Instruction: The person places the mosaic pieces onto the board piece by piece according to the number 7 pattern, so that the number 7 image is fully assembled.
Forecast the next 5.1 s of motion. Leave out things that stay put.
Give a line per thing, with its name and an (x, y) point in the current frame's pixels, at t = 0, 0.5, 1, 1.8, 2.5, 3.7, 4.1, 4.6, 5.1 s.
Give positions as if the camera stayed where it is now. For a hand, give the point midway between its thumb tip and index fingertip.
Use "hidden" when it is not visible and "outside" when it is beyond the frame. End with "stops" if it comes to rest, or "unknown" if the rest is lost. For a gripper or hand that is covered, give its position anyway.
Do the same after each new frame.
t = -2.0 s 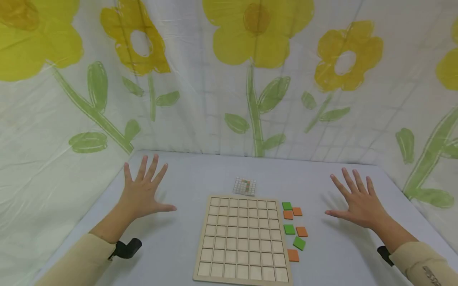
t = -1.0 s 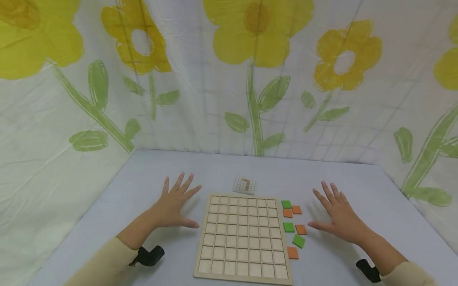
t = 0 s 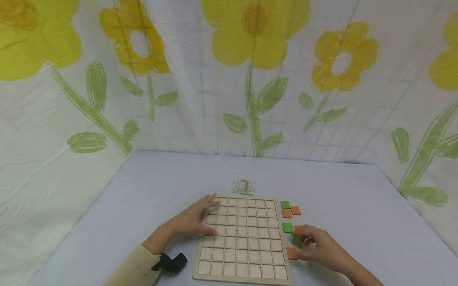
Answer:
orange square tile: (292, 253) (292, 253) (292, 253) (293, 251) (277, 230) (232, 205) (231, 205) (232, 209) (232, 209)
right hand: (288, 244) (287, 254) (289, 256) (291, 255) (275, 232) (230, 207) (229, 207) (229, 210) (229, 211)

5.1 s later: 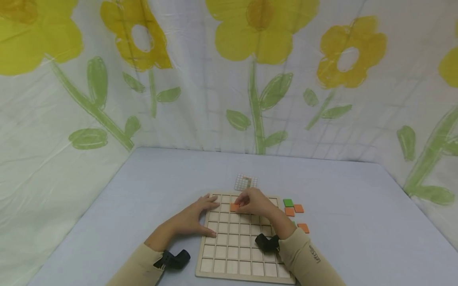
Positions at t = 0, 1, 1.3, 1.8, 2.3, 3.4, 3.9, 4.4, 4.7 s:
right hand: (232, 209) (231, 208) (233, 206) (244, 206) (267, 215) (300, 239) (301, 241) stops

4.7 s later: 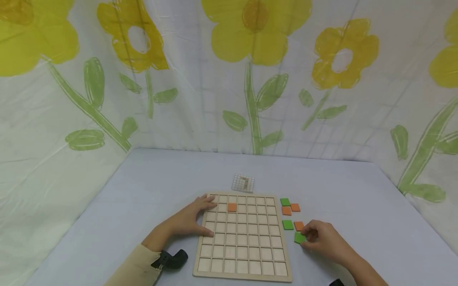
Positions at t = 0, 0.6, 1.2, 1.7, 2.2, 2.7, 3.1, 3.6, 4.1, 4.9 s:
green square tile: (300, 238) (295, 229) (278, 217) (263, 212) (250, 206) (242, 201) (241, 203) (241, 206) stops
right hand: (299, 242) (293, 232) (276, 218) (261, 213) (248, 208) (241, 202) (239, 206) stops

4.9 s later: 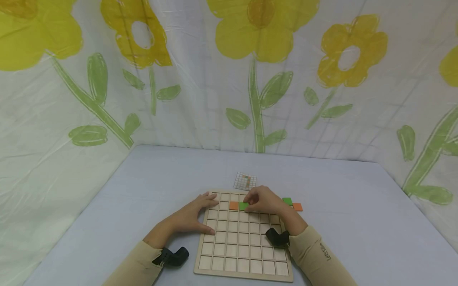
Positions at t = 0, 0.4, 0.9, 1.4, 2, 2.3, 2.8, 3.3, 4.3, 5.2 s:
orange square tile: (302, 227) (302, 227) (302, 227) (302, 227) (302, 227) (302, 227) (302, 226) (303, 226) (278, 211) (260, 205)
right hand: (241, 208) (241, 208) (254, 197) (275, 203) (294, 215) (296, 224) (297, 227) (299, 227) (276, 212) (257, 206)

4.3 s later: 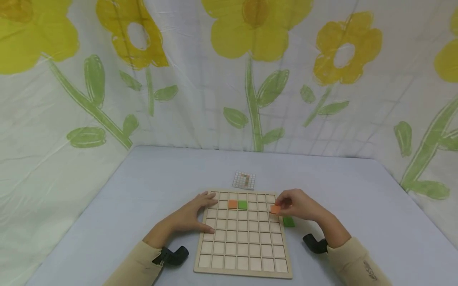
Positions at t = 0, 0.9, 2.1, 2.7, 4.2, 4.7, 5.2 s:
orange square tile: (276, 209) (258, 203) (253, 204) stops
right hand: (274, 210) (256, 204) (250, 205) (250, 206) (249, 206) (251, 203) (263, 207)

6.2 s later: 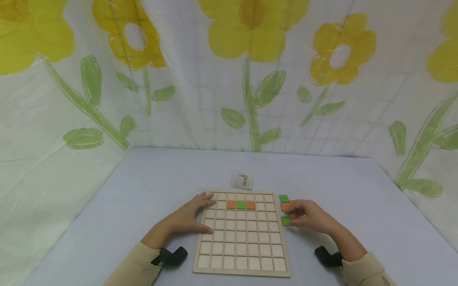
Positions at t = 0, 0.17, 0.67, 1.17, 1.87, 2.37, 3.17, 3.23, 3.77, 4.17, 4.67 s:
green square tile: (286, 220) (286, 220) (287, 221) (288, 220) (276, 213) (266, 212) (253, 210) (252, 210) (250, 212) stops
right hand: (284, 220) (284, 222) (284, 222) (286, 222) (276, 215) (265, 214) (252, 212) (251, 212) (249, 214) stops

